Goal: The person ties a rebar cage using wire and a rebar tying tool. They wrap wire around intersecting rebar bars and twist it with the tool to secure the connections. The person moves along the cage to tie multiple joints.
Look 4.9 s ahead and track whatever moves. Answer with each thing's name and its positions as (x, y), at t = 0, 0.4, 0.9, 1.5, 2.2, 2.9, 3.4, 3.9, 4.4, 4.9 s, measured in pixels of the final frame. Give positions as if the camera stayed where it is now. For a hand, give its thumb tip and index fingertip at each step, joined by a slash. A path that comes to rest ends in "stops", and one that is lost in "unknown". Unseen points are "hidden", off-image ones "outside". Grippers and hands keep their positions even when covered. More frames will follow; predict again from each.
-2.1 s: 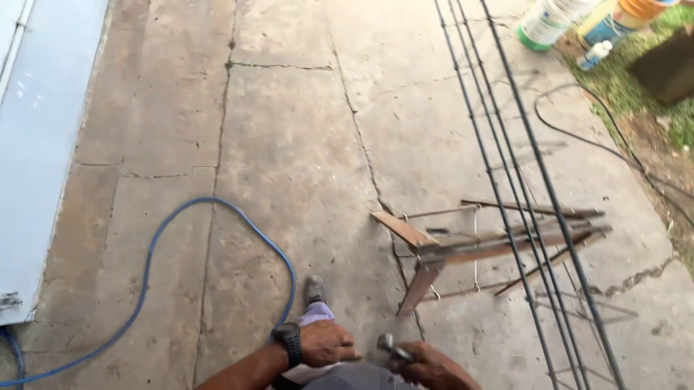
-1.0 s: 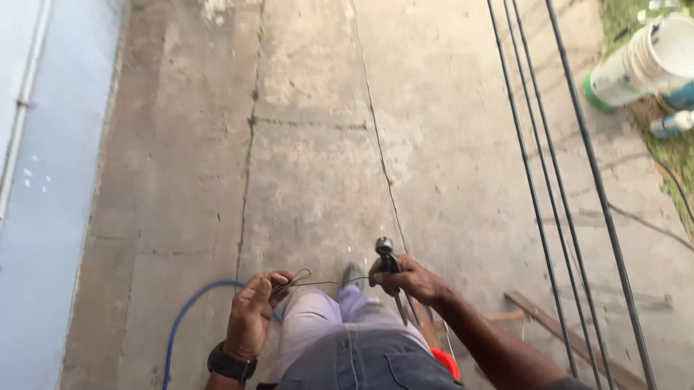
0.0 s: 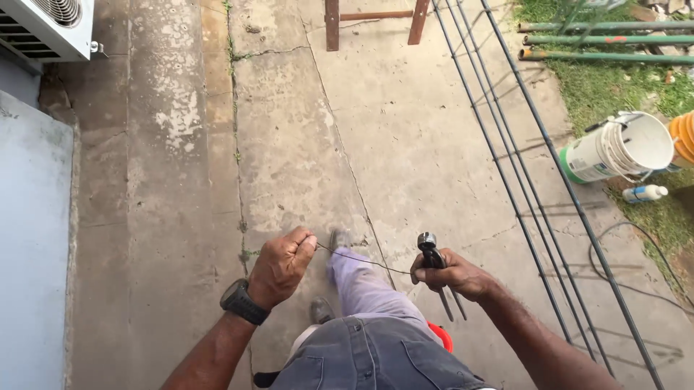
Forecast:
steel tying pincers: (438, 271) (401, 133) (375, 9) outside outside outside outside outside outside outside
thin tie wire: (358, 259) (337, 150) (313, 17) outside outside outside outside outside outside outside
left hand: (314, 237)/(314, 249) (293, 156)/(272, 154) (272, 21)/(256, 20) outside outside outside outside outside outside outside
right hand: (415, 272)/(418, 277) (386, 141)/(394, 149) (362, 16)/(371, 22) outside outside outside outside outside outside outside

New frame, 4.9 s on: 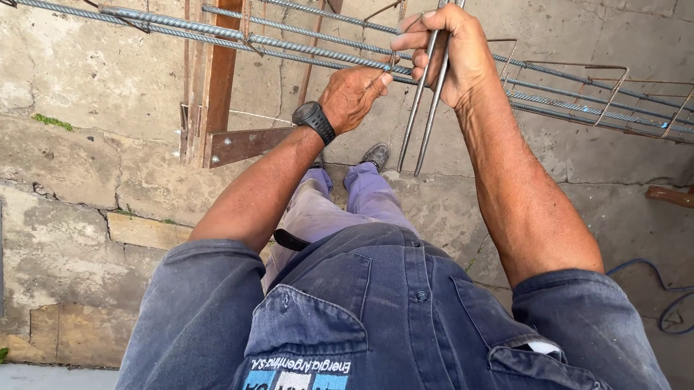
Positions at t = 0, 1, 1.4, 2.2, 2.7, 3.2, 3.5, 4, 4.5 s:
steel tying pincers: (436, 70) (419, 115) (411, 96) (430, 87) (438, 84) (416, 109) (412, 109) (475, 49) (423, 81)
thin tie wire: (391, 63) (392, 76) (390, 76) (392, 65) (378, 79) (419, 20) (401, 45) (404, 88) (406, 132)
left hand: (387, 77)/(378, 95) (386, 74)/(376, 86) (388, 82)/(372, 89) (388, 66)/(372, 84) (377, 89)/(376, 75) (413, 7)/(415, 42) (421, 41)/(419, 34) (441, 38)/(446, 28) (309, 9)/(314, 11)
right hand: (427, 24)/(404, 28) (392, 99)/(400, 114) (398, 88)/(403, 102) (406, 66)/(403, 66) (421, 56)/(412, 39) (394, 107)/(391, 99) (401, 109)/(388, 62) (406, 68)/(397, 76) (395, 49)/(401, 56)

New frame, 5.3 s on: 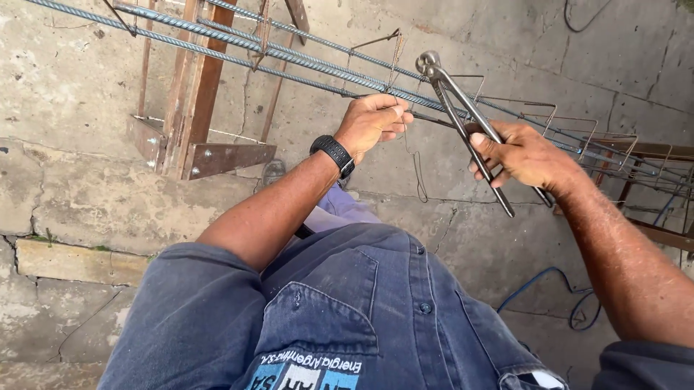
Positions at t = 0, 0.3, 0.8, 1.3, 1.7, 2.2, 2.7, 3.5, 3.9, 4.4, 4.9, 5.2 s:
steel tying pincers: (472, 125) (465, 112) (486, 87) (484, 99) (478, 125) (491, 90) (497, 71) (495, 94) (499, 94) (445, 185) (464, 161) (574, 220)
thin tie wire: (412, 152) (413, 152) (410, 151) (404, 149) (425, 206) hidden hidden hidden hidden (409, 159) (457, 171) (462, 176)
left hand: (401, 106)/(408, 105) (401, 106)/(407, 106) (399, 107)/(405, 106) (386, 125)/(388, 114) (448, 152)/(458, 95) (465, 88)/(468, 84) (493, 99)/(489, 66) (502, 83)/(511, 82) (507, 134)/(507, 104) (432, 194)/(417, 192) (466, 173)/(464, 169) (465, 193)/(461, 185)
right hand: (472, 135)/(465, 138) (481, 134)/(473, 98) (475, 111)/(469, 69) (527, 104)/(551, 104) (482, 166)/(530, 164) (510, 120)/(551, 77) (539, 124)/(568, 111) (564, 110)/(570, 116) (528, 162)/(548, 162) (478, 220)/(480, 241) (488, 226)/(485, 229) (536, 239)/(548, 211)

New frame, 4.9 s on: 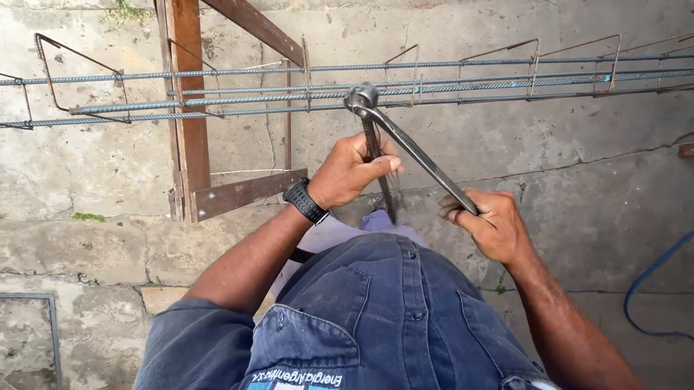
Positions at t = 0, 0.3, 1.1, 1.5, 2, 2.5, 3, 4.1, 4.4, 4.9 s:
steel tying pincers: (396, 149) (570, 179) (506, 160) (484, 160) (473, 124) (446, 100) (443, 99) (454, 94) (453, 89) (447, 106)
thin tie wire: (388, 163) (415, 163) (472, 163) (462, 167) (368, 150) (395, 91) (401, 88) (416, 84) (414, 90) (419, 101)
left hand: (397, 162)/(397, 159) (422, 180)/(418, 173) (474, 173)/(464, 182) (464, 178)/(471, 192) (382, 164)/(381, 158) (413, 100)/(404, 107) (405, 103)/(409, 97) (413, 100)/(400, 115) (412, 98)/(405, 106) (416, 96)/(407, 111)
right hand: (447, 212)/(447, 215) (520, 213)/(535, 176) (499, 134)/(488, 144) (473, 136)/(468, 146) (441, 124)/(460, 90) (417, 98)/(427, 95) (409, 96)/(432, 98) (438, 65)/(423, 68) (442, 59)/(427, 68) (423, 107)/(424, 102)

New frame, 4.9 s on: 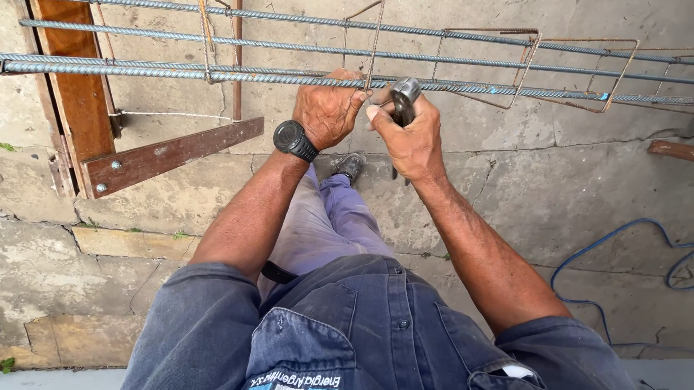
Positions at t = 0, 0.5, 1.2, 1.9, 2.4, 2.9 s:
steel tying pincers: (403, 114) (402, 118) (435, 131) (411, 106) (400, 113) (403, 116)
thin tie wire: (371, 97) (368, 93) (367, 89) stops
left hand: (368, 90)/(357, 104) (363, 93)/(357, 90) (373, 89)/(358, 98) (368, 90)/(371, 89) (368, 88)/(369, 91) (364, 90)/(364, 95)
right hand: (373, 110)/(376, 103) (374, 100)/(378, 99) (395, 111)/(401, 84) (388, 82)/(379, 59) (386, 67)/(390, 76) (371, 87)/(379, 77)

